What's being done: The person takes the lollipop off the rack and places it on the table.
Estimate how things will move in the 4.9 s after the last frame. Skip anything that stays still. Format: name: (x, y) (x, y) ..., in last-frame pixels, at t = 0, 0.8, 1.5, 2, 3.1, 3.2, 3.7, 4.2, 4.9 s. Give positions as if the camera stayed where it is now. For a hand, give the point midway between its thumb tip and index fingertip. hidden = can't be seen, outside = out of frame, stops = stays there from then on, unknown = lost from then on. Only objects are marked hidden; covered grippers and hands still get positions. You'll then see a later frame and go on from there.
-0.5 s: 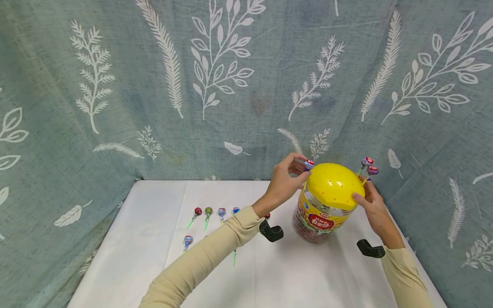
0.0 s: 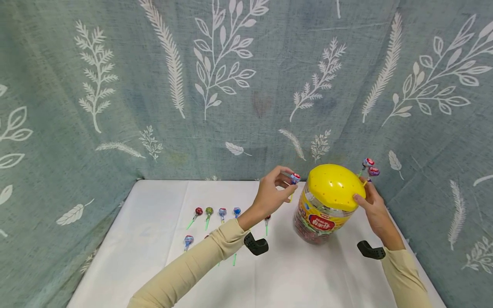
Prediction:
blue lollipop with yellow stick: (295, 178) (276, 201) (265, 215) (255, 227) (252, 244) stops
left hand: (286, 180) (268, 201) (257, 216) (247, 228) (244, 243) (244, 241) (258, 210) (281, 182) (330, 161)

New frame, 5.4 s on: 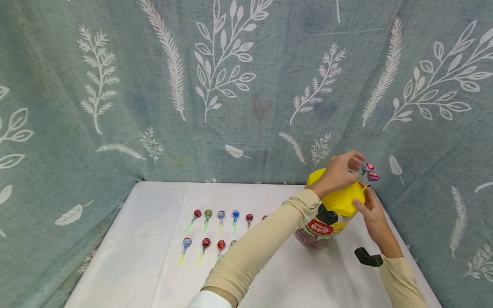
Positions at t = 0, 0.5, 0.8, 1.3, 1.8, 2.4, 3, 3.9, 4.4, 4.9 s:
blue lollipop with green stick: (368, 168) (369, 168) (369, 165) (355, 149) (343, 158) (316, 176) (291, 203) (270, 236) (269, 249) (268, 251)
left hand: (352, 167) (357, 168) (359, 164) (347, 151) (335, 160) (309, 178) (285, 203) (264, 237) (262, 250) (260, 250)

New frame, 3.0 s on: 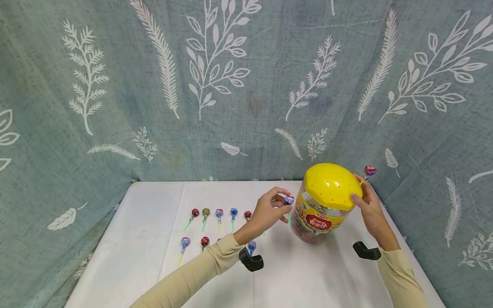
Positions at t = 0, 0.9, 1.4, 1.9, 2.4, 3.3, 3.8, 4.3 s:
blue lollipop with green stick: (289, 200) (268, 234) (267, 246) stops
left hand: (283, 200) (262, 235) (261, 248) (259, 248) (260, 241) (277, 199) (296, 180) (323, 168)

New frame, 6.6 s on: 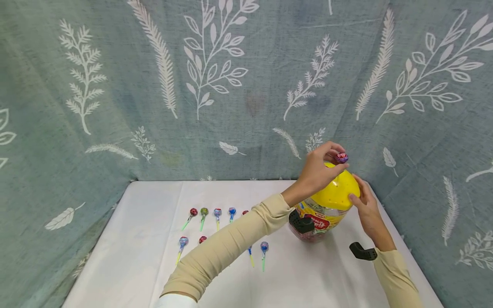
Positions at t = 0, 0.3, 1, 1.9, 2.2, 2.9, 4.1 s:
purple lollipop with yellow stick: (342, 157) (330, 163) (304, 175) (283, 195) (278, 204) (275, 218) (274, 226)
left hand: (336, 159) (324, 164) (298, 175) (278, 196) (274, 205) (269, 220) (262, 216)

